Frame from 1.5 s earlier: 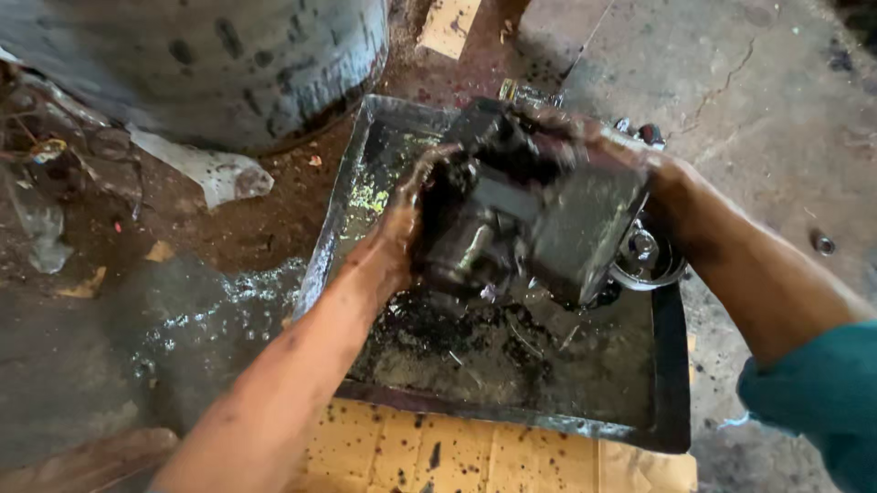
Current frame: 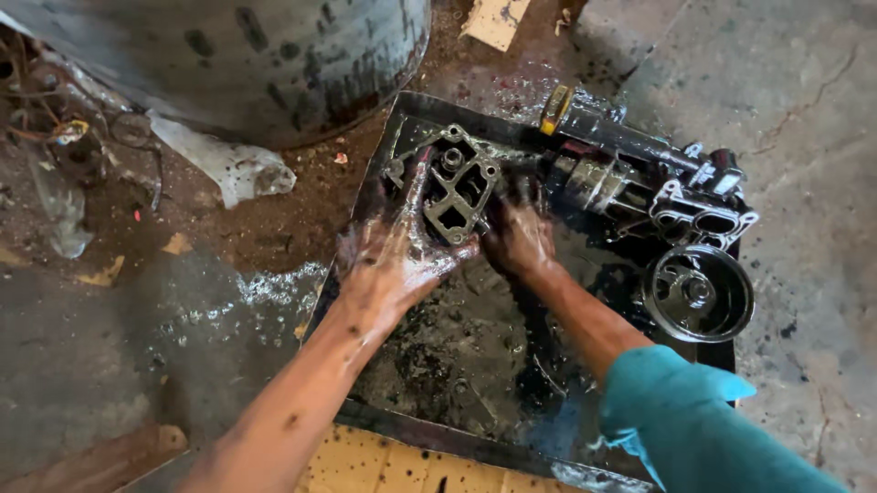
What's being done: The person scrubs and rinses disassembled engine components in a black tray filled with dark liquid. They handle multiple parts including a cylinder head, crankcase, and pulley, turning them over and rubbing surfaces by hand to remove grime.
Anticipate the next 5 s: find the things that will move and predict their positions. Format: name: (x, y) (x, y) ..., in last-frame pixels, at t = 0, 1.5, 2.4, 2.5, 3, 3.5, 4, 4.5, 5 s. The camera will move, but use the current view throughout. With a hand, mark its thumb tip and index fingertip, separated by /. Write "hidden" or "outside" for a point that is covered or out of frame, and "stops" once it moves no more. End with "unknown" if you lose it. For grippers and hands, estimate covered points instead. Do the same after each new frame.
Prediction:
oily engine housing with ported flange and box-shaped cooler: (449, 194) (482, 215) (568, 208) (555, 214) (566, 201) (598, 205) (608, 201) (603, 212) (605, 231)
left hand: (474, 250)/(426, 145) (493, 274)/(458, 170) (576, 277)/(603, 151) (573, 275)/(593, 152) (561, 266)/(575, 160) (593, 319)/(611, 199) (566, 239)/(584, 184) (576, 268)/(589, 171) (619, 294)/(607, 161)
right hand: (488, 231)/(484, 194) (506, 83)/(509, 116) (634, 167)/(606, 135) (651, 181)/(608, 142) (637, 179)/(612, 156) (656, 184)/(612, 167) (678, 171)/(656, 148) (680, 168)/(645, 166) (673, 171)/(640, 164)

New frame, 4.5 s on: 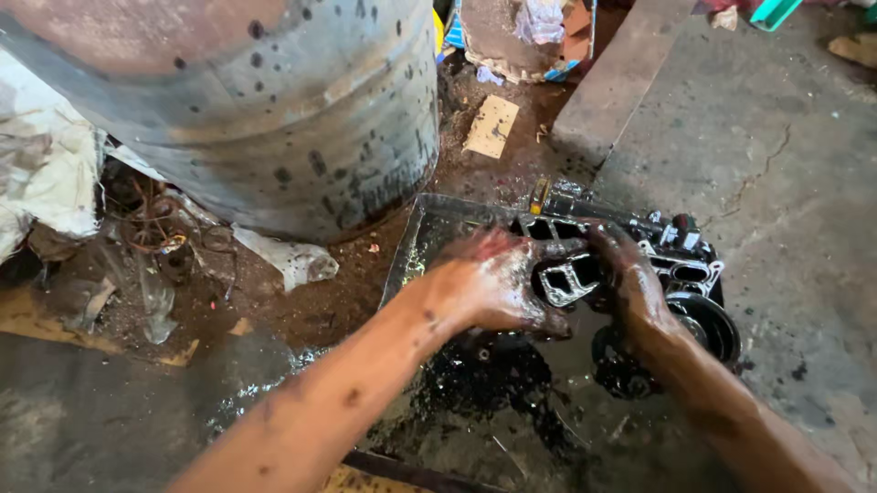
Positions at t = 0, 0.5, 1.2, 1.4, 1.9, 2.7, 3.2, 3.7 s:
oily engine housing with ported flange and box-shaped cooler: (555, 267) (553, 278) (535, 270) (522, 305) (483, 288) (484, 310) (476, 289) (474, 286)
left hand: (538, 311)/(539, 238) (564, 322)/(542, 227) (565, 296)/(516, 201) (479, 245)/(508, 252) (412, 268)/(477, 263) (417, 273)/(426, 261) (440, 256)/(408, 257) (465, 261)/(413, 258)
right hand: (601, 229)/(584, 231) (590, 230)/(576, 229) (579, 211)/(547, 225) (560, 208)/(547, 181) (550, 243)/(543, 189) (539, 279)/(525, 264) (539, 274)/(531, 265) (515, 300)/(520, 267)

